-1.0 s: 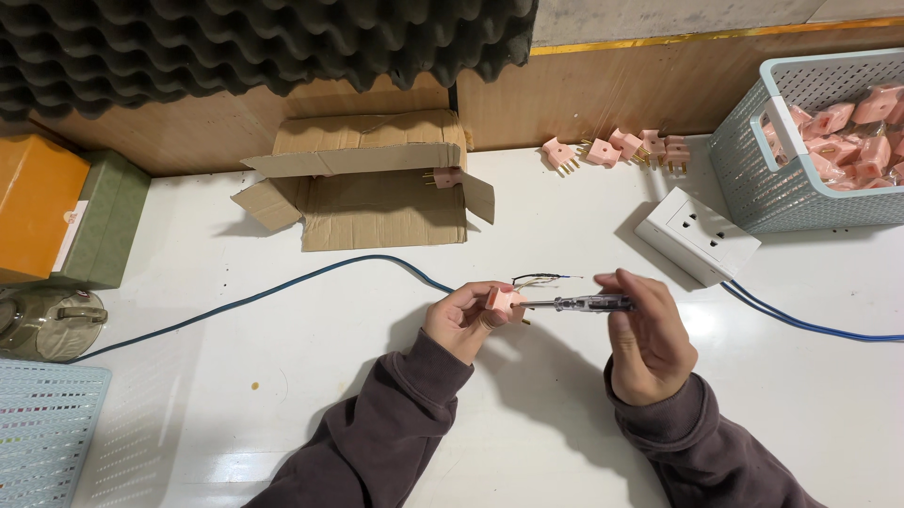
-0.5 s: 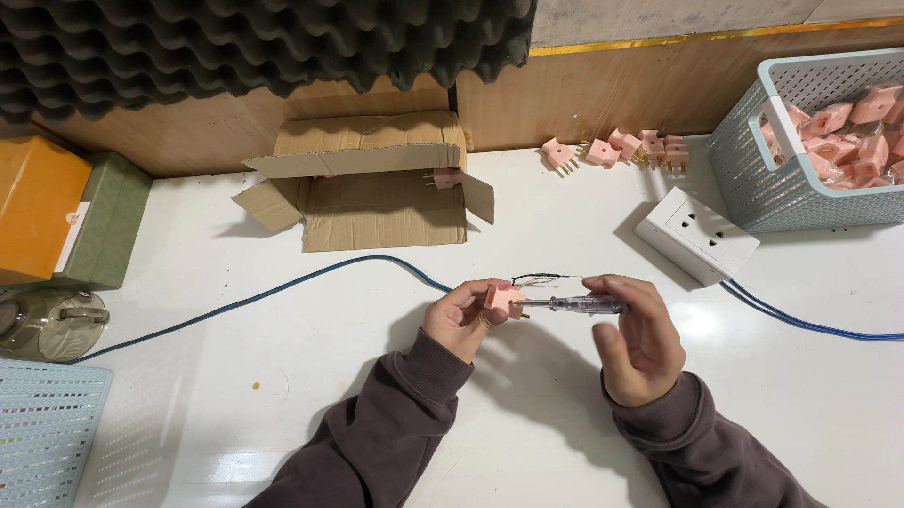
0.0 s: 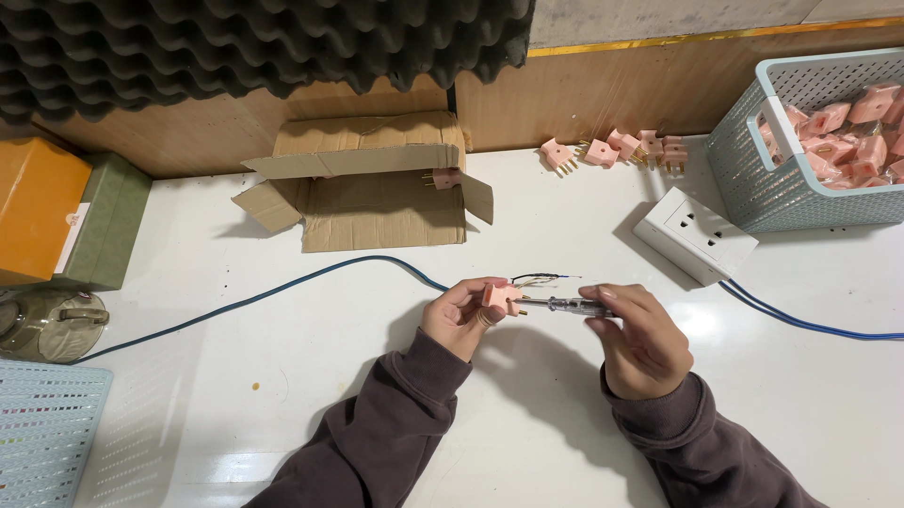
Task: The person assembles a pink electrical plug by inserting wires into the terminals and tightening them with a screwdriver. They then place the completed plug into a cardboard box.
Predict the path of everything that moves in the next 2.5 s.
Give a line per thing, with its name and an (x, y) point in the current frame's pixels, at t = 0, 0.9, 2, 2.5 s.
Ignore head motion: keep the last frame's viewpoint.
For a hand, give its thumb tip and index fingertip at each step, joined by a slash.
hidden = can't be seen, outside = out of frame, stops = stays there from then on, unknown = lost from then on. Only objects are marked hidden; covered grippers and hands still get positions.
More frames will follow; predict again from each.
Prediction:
pink electrical plug: (501, 299) (489, 281) (504, 296) (508, 299)
clear-handled screwdriver: (569, 305) (593, 239) (586, 300) (573, 309)
left hand: (511, 308)/(508, 282) (493, 293)/(482, 264) (509, 308)/(499, 282) (515, 313)/(504, 288)
right hand: (594, 316)/(605, 290) (610, 256)/(608, 232) (598, 308)/(611, 290) (587, 314)/(594, 308)

